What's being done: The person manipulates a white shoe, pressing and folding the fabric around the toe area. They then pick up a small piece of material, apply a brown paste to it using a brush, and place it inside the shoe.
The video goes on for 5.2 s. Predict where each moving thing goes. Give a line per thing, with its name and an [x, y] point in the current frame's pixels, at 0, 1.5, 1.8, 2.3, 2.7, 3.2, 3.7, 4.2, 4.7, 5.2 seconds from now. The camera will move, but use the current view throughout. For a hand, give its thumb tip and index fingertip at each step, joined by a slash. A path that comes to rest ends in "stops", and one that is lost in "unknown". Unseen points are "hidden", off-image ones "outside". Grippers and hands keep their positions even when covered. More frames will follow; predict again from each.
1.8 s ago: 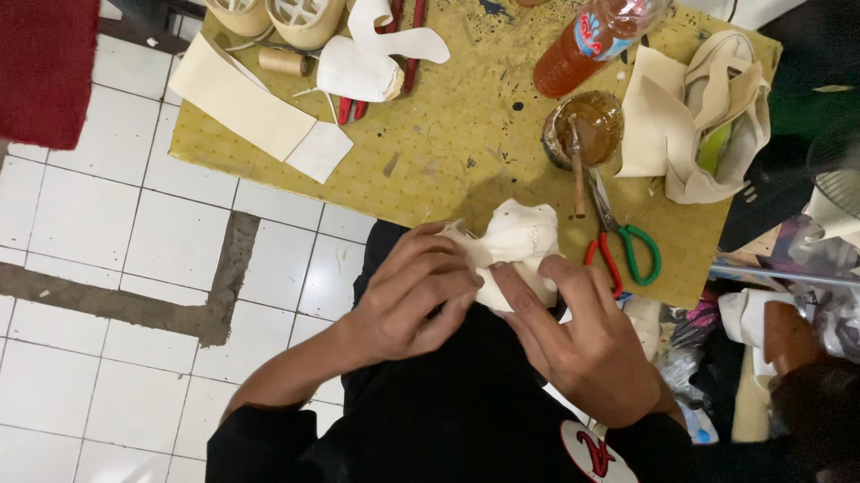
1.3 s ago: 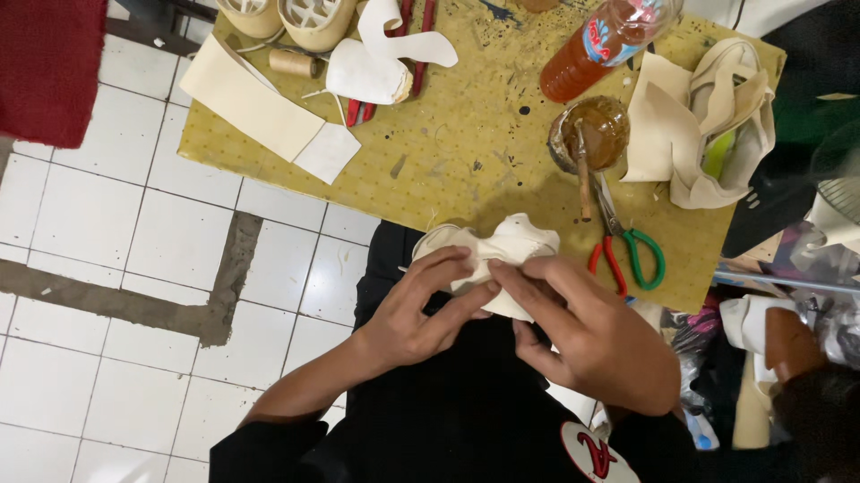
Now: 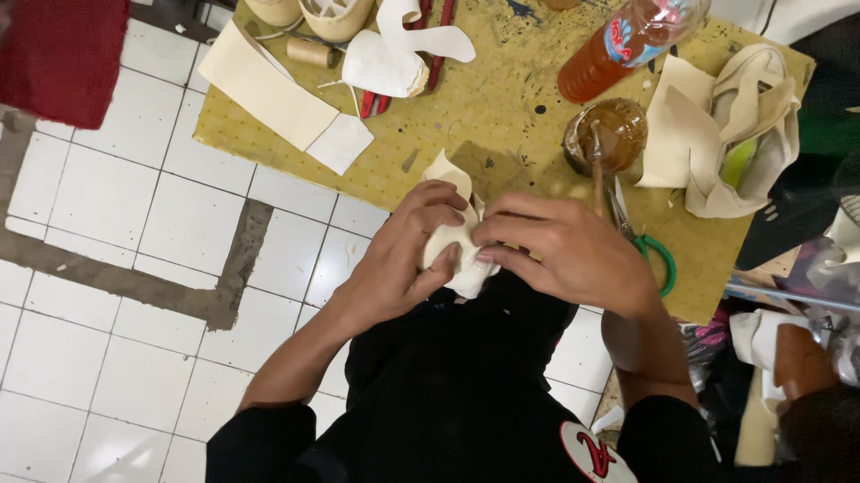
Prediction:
cream-white shoe: [453, 235] [486, 244] [458, 238] [447, 228] [451, 228] [456, 218] [458, 213] [456, 214] [457, 215] [463, 212]
left hand: [458, 246]/[458, 224] [489, 265]/[507, 218] [454, 262]/[475, 218] [449, 250]/[463, 211] [455, 250]/[459, 207] [451, 250]/[472, 209] [456, 239]/[471, 197] [454, 241]/[461, 199] [459, 244]/[468, 202] [461, 234]/[477, 191]
right hand: [477, 258]/[479, 245] [506, 282]/[517, 272] [471, 283]/[473, 264] [460, 263]/[470, 253] [458, 264]/[467, 257] [468, 246]/[472, 250] [469, 243]/[468, 245] [466, 244]/[465, 247] [462, 252]/[466, 241] [462, 250]/[473, 239]

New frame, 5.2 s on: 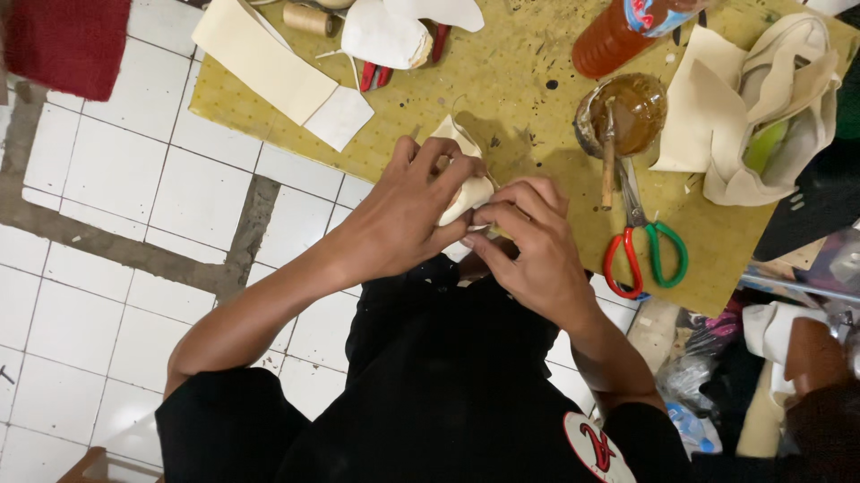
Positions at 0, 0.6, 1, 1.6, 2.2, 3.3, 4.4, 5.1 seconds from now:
cream-white shoe: [465, 195] [469, 189] [474, 188] [481, 182] [494, 177] [494, 165] stops
left hand: [462, 217]/[481, 172] [476, 205]/[477, 167] [484, 202]/[479, 165] [501, 190]/[480, 159] [523, 186]/[488, 148] [535, 167]/[489, 129] [545, 146]/[490, 116] [536, 152]/[485, 122]
right hand: [463, 234]/[475, 223] [469, 241]/[479, 226] [469, 239]/[476, 229] [473, 228]/[476, 230] [488, 223]/[495, 215] [498, 204]/[493, 195] [496, 198]/[520, 178] [496, 207]/[504, 204]

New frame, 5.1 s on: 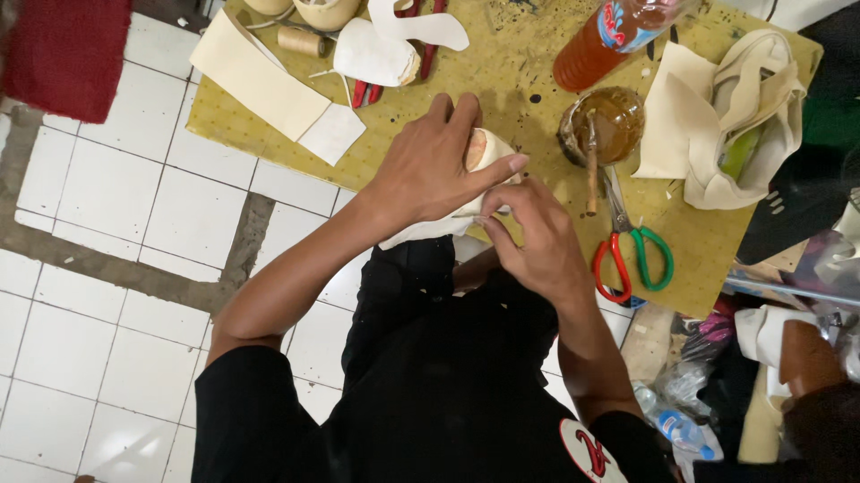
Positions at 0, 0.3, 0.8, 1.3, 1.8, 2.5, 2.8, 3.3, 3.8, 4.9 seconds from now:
cream-white shoe: [477, 169] [481, 162] [486, 170] [503, 197] [497, 195] [499, 191] [511, 185] [512, 208] [515, 215] [533, 203]
left hand: [520, 160]/[472, 133] [521, 162]/[476, 125] [495, 200]/[483, 111] [525, 253]/[487, 191] [511, 243]/[502, 224] [513, 224]/[491, 188] [518, 248]/[518, 186] [522, 272]/[480, 196] [533, 289]/[495, 191] [522, 250]/[526, 177]
right hand: [484, 213]/[492, 210] [481, 200]/[471, 203] [493, 204]/[495, 209] [499, 244]/[558, 222] [533, 207]/[534, 212] [532, 204]/[532, 207] [540, 198]/[559, 194] [545, 230]/[558, 249] [559, 255]/[614, 212] [600, 239]/[651, 192]

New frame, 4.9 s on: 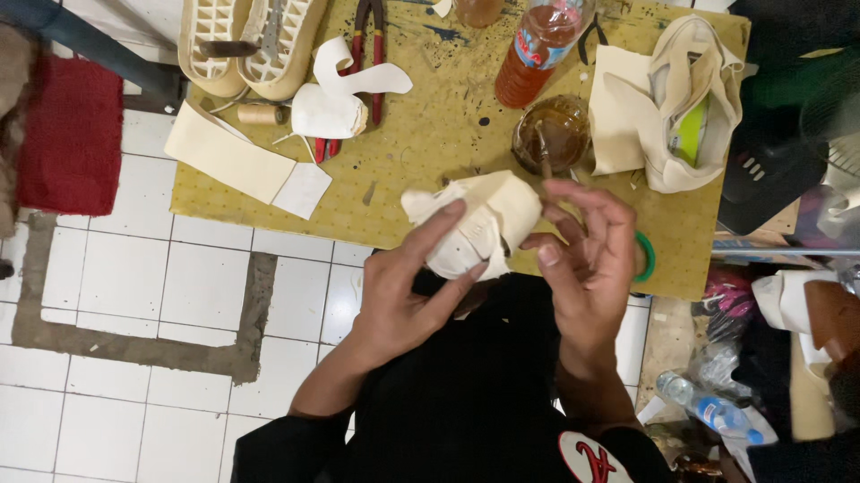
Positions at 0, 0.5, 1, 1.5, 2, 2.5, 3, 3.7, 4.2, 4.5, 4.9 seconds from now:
cream-white shoe: [473, 224] [460, 230] [442, 235] [421, 240] [414, 245] [417, 251] [428, 280] [445, 284] [467, 275] [465, 262] [472, 257]
left hand: [476, 269]/[457, 203] [476, 273]/[420, 224] [469, 273]/[431, 242] [456, 269]/[431, 247] [442, 286]/[393, 267] [429, 274]/[349, 229] [437, 310]/[379, 245] [460, 321]/[397, 234] [471, 301]/[433, 241] [456, 277]/[411, 209] [469, 276]/[417, 195]
right hand: [544, 246]/[583, 193] [487, 267]/[500, 262] [472, 264]/[491, 234] [459, 261]/[465, 251] [459, 246]/[461, 256] [455, 272]/[476, 250] [466, 324]/[468, 251] [479, 341]/[480, 258] [508, 308]/[496, 231] [489, 270]/[489, 212] [508, 251]/[499, 194]

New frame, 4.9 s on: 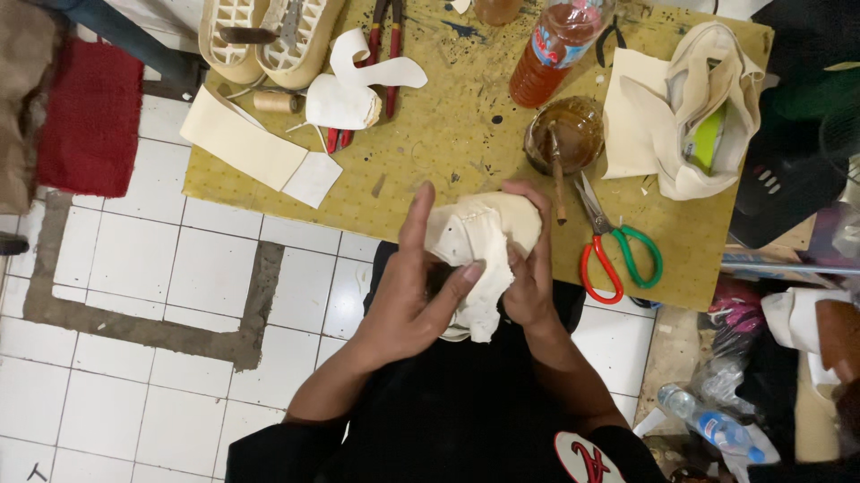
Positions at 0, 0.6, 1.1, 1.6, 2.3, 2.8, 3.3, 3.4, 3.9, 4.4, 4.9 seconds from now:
cream-white shoe: [477, 251] [479, 251] [477, 255] [470, 302] [430, 264] [428, 250] [431, 244] [432, 244] [427, 248] stops
left hand: [473, 270]/[425, 187] [481, 262]/[477, 293] [488, 267]/[481, 291] [485, 345]/[459, 336] [459, 305]/[466, 284] [451, 294]/[457, 281] [466, 286]/[463, 258] [464, 282]/[451, 259] [461, 296]/[454, 249] [449, 294]/[447, 266] [452, 295]/[451, 263]
right hand: [514, 247]/[508, 190] [497, 259]/[550, 201] [451, 322]/[532, 214] [537, 308]/[492, 219] [465, 311]/[474, 291] [465, 297]/[472, 297] [476, 272]/[482, 274] [472, 264]/[469, 272] [466, 271]/[447, 273] [465, 285]/[442, 276] [467, 278]/[468, 283]

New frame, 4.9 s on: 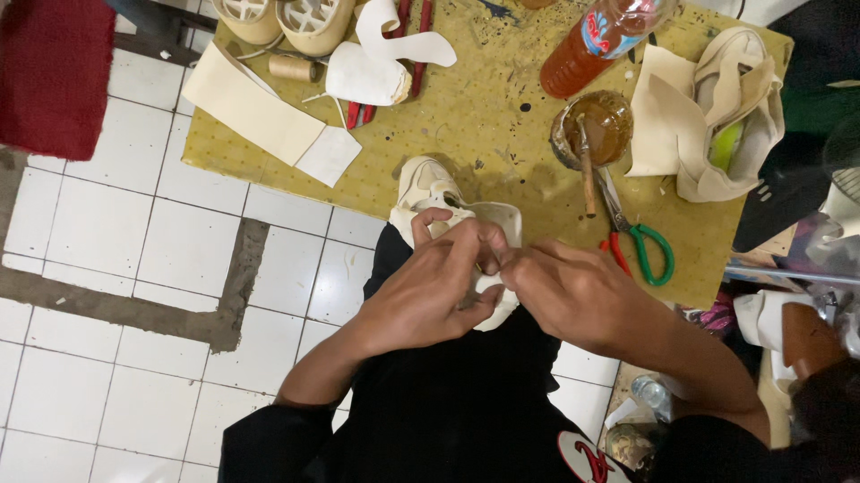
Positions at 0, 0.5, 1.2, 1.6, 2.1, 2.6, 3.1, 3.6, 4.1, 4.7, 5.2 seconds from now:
cream-white shoe: [466, 239] [464, 239] [459, 243] [456, 241] [457, 236] [453, 237] [456, 232] [454, 228] [456, 227] [458, 231] [451, 226]
left hand: [490, 291]/[496, 260] [497, 293]/[482, 266] [480, 302]/[462, 278] [473, 290]/[456, 275] [467, 288]/[454, 277] [461, 283]/[450, 275] [460, 278]/[451, 271] [462, 272]/[455, 264] [460, 270]/[452, 262] [462, 278]/[453, 263] [491, 319]/[461, 248]
right hand: [513, 276]/[513, 281] [508, 285]/[527, 263] [493, 292]/[534, 254] [488, 288]/[517, 251] [485, 306]/[490, 238] [478, 294]/[488, 248] [479, 291]/[491, 240] [482, 275]/[490, 255] [473, 275]/[465, 243] [469, 265]/[465, 234] [470, 246]/[515, 223]

